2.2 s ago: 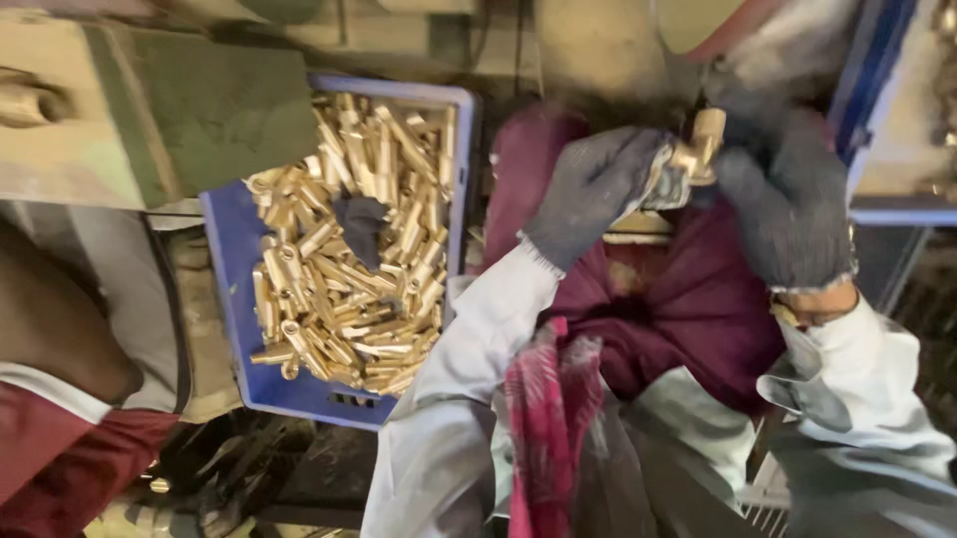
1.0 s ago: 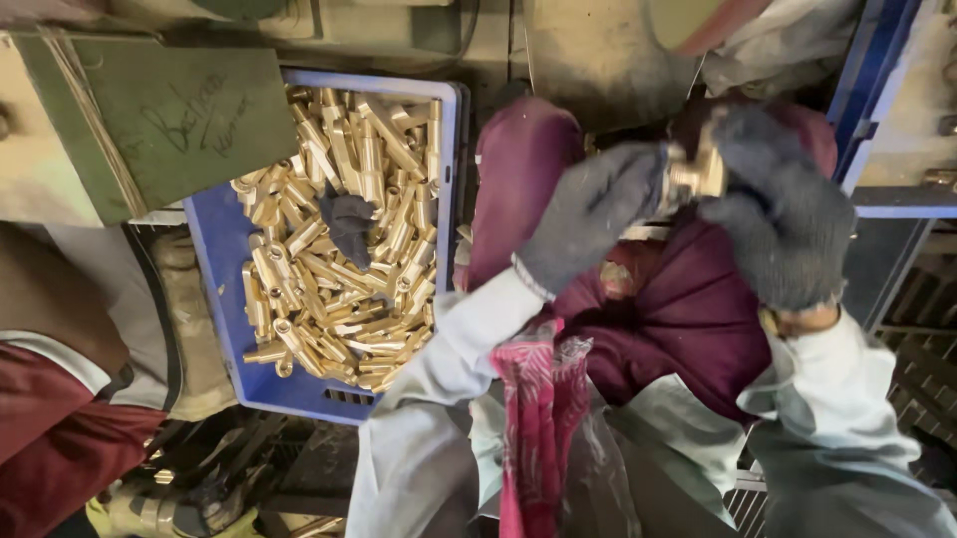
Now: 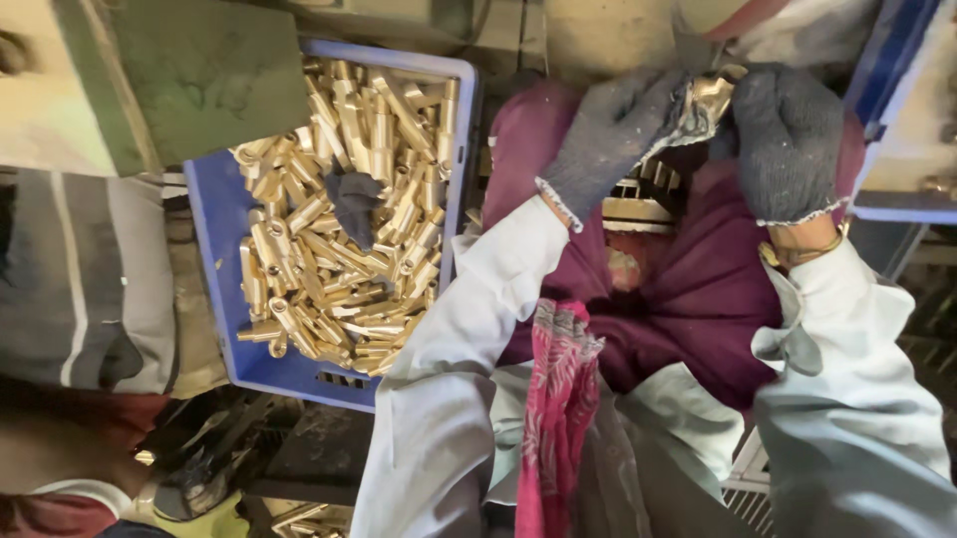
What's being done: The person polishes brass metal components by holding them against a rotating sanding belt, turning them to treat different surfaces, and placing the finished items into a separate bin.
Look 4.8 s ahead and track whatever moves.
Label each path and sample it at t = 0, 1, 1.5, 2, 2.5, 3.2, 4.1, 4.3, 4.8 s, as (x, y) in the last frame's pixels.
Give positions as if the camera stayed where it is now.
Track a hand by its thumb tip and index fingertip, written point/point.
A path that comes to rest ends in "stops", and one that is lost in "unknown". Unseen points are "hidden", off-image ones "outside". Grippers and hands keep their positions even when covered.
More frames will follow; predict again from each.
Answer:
brass tee fitting: (713, 90) (711, 82) (722, 144) hidden hidden hidden hidden hidden hidden
brass tee fitting: hidden hidden hidden hidden hidden hidden (811, 241) (756, 223) (749, 174)
dirty folded rag: (683, 120) (677, 103) (695, 154) (652, 149) (657, 144) (669, 140) (701, 241) (671, 205) (711, 166)
left hand: (668, 93)/(685, 88) (657, 81)/(674, 89) (682, 129)/(688, 114) (637, 115)/(669, 122) (642, 116)/(668, 114) (642, 115)/(669, 106) (668, 238)/(696, 232) (642, 196)/(665, 183) (698, 177)/(711, 179)
right hand: (749, 82)/(726, 91) (715, 109)/(734, 86) (719, 151)/(729, 102) (814, 221)/(805, 217) (932, 84)/(933, 71) (893, 141)/(915, 132) (802, 260)/(817, 206) (748, 236)/(753, 198) (743, 179)/(763, 137)

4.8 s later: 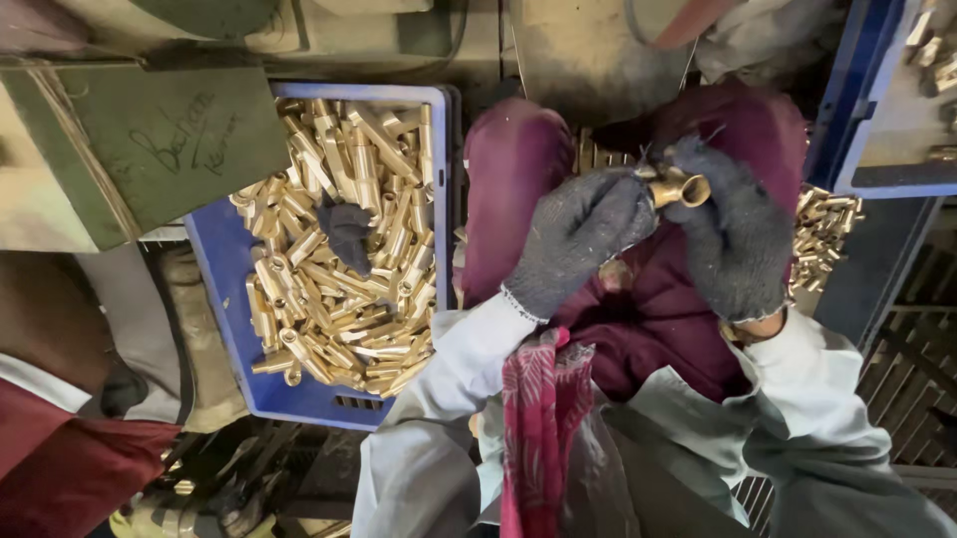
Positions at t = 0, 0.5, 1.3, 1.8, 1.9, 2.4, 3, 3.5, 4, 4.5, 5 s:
brass tee fitting: (677, 190) (678, 173) (678, 100) (677, 107) (670, 89) (677, 130) (672, 93) (666, 108) (673, 102) (666, 85) (657, 88)
dirty folded rag: (643, 182) (645, 200) (664, 129) (652, 117) (645, 105) (652, 145) (663, 120) (639, 143) (640, 143) (652, 114) (649, 113)
left hand: (630, 196)/(646, 194) (634, 185)/(648, 163) (645, 94)/(655, 116) (634, 77)/(645, 83) (626, 60)/(643, 81) (641, 104)/(650, 126) (642, 83)/(661, 112) (628, 94)/(651, 109) (625, 98)/(655, 94) (623, 84)/(641, 105) (624, 91)/(642, 88)
right hand: (670, 197)/(685, 155) (683, 180)/(691, 143) (689, 106)/(699, 103) (666, 133)/(673, 86) (664, 134)/(677, 96) (660, 145)/(670, 100) (688, 100)/(692, 98) (643, 161)/(677, 105) (660, 149)/(699, 70) (676, 117)/(683, 79) (686, 90)/(682, 119)

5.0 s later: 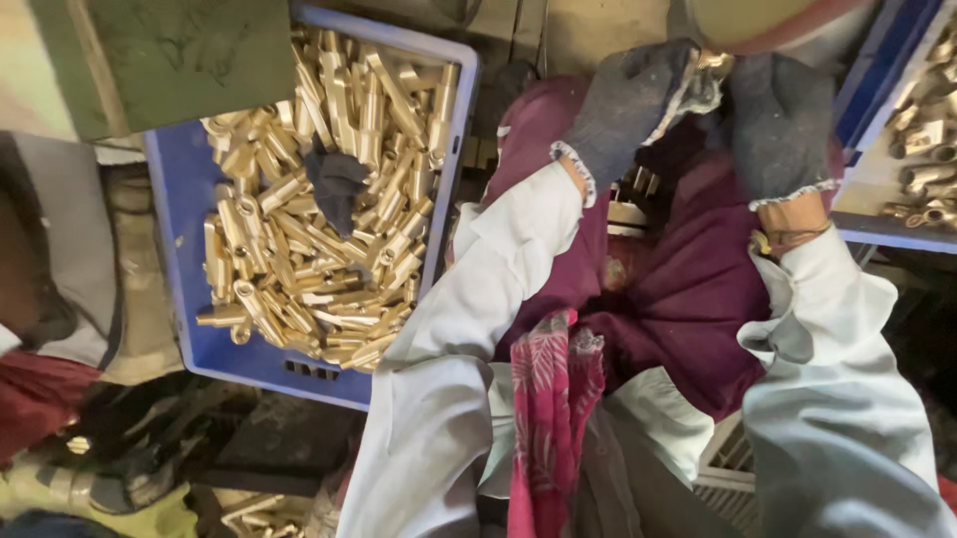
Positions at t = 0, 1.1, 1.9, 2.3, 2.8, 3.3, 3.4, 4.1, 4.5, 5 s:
brass tee fitting: (712, 64) (748, 157) (740, 72) (747, 136) (821, 218) hidden hidden hidden hidden hidden
dirty folded rag: (692, 93) (717, 144) (699, 88) (701, 137) (699, 179) (627, 170) (634, 162) (643, 149) (629, 148) (655, 114)
left hand: (674, 65)/(689, 66) (698, 145)/(712, 134) (676, 60)/(666, 96) (707, 89)/(715, 111) (688, 150)/(697, 151) (617, 137)/(626, 147) (621, 133)/(633, 143) (638, 111)/(638, 125) (621, 114)/(635, 122) (635, 86)/(665, 86)
right hand: (752, 65)/(734, 98) (795, 143)/(780, 118) (730, 101)/(756, 58) (733, 138)/(758, 121) (819, 237)/(841, 194) (907, 260)/(916, 252) (913, 252)/(922, 246) (923, 193)/(935, 188) (894, 88)/(952, 66) outside

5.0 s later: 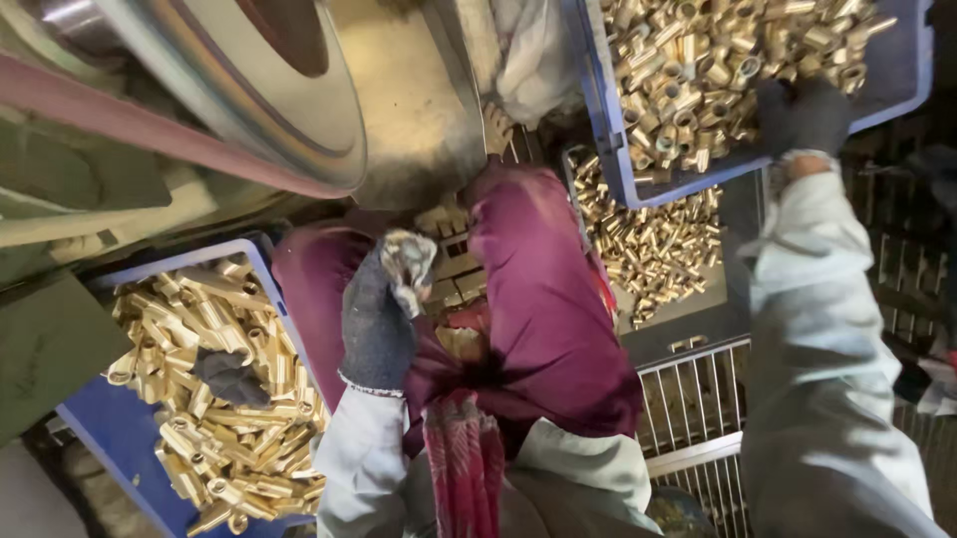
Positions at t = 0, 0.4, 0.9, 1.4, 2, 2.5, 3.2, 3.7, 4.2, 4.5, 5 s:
brass tee fitting: hidden hidden (584, 275) (480, 341) (455, 225) (446, 209) (462, 213) (462, 251) (455, 211) (458, 200) (462, 194)
dirty folded rag: (408, 266) (397, 275) (428, 312) (461, 350) (454, 247) (456, 230) (464, 212) (460, 261) (458, 224) (468, 220) (467, 206)
left hand: (374, 260)/(406, 238) (380, 274)/(396, 246) (346, 367)/(328, 344) (434, 349)/(456, 324) (424, 231)/(428, 211) (428, 214)/(441, 201) (440, 194)/(452, 214) (432, 234)/(456, 241) (422, 202)/(441, 193) (436, 199)/(452, 203) (437, 189)/(460, 197)
right hand: (766, 83)/(782, 87) (762, 67)/(779, 53) (599, 299)/(586, 249) (469, 352)/(471, 325) (448, 233)/(445, 206) (455, 233)/(449, 211) (435, 199)/(435, 201) (452, 277)/(444, 247) (443, 236)/(430, 213) (458, 223)/(462, 202) (460, 202)/(467, 181)

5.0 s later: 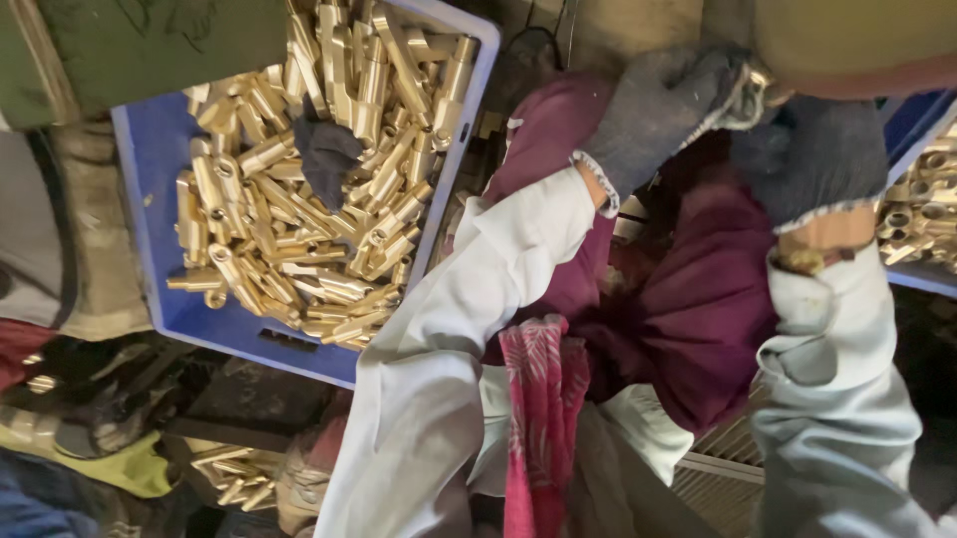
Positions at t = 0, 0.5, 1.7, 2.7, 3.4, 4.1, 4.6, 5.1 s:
brass tee fitting: (764, 85) (774, 190) (757, 75) (777, 98) (783, 178) (774, 84) (813, 222) hidden
dirty folded rag: (737, 105) (713, 212) (734, 103) (743, 113) (728, 183) (724, 95) (716, 184) (595, 138)
left hand: (727, 67)/(731, 93) (720, 172)/(730, 162) (722, 63)/(741, 70) (726, 80)/(736, 81) (738, 136)/(742, 140) (706, 58)/(712, 83) (680, 182)/(690, 152) (596, 162)/(579, 133)
right hand: (788, 86)/(799, 70) (766, 248)/(825, 158) (788, 81)/(775, 118) (820, 77)/(797, 97) (853, 185)/(805, 160) (758, 103)/(800, 83) (832, 244)/(829, 198) (883, 233)/(875, 242)

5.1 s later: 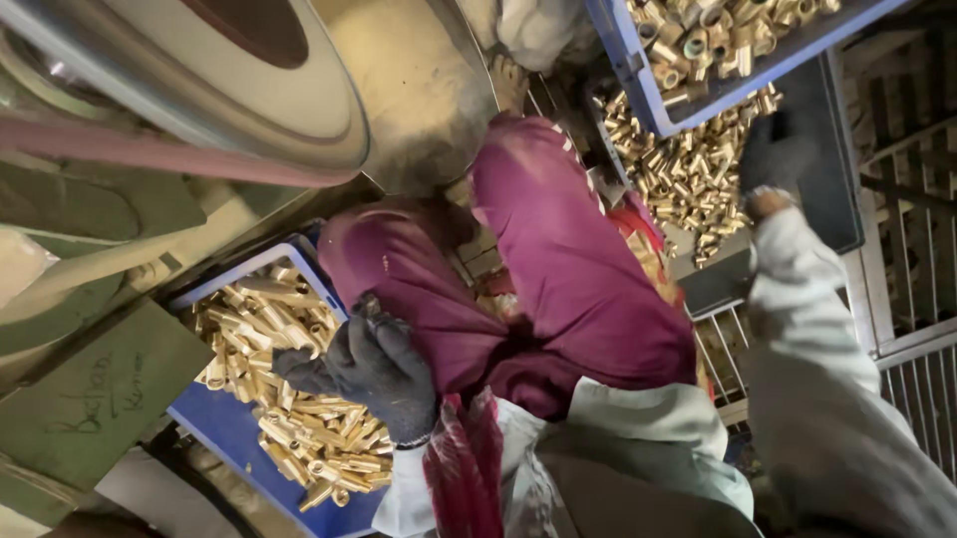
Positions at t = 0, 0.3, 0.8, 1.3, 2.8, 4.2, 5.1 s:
brass tee fitting: hidden hidden (734, 134) (515, 274) (473, 157) (504, 244) (457, 156)
dirty folded rag: (368, 306) (374, 302) (389, 310) (492, 268) (458, 174) (479, 264) (458, 180)
left hand: (379, 323)/(356, 311) (380, 319)/(359, 307) (400, 335)/(387, 316) (477, 289)/(497, 256) (431, 157)/(455, 157) (450, 263)/(471, 236) (426, 171)/(445, 168)
right hand: (754, 110)/(757, 119) (742, 7)/(763, 3) (734, 163)/(751, 96) (506, 279)/(503, 252) (480, 182)/(467, 153) (490, 267)/(492, 232) (451, 174)/(438, 150)

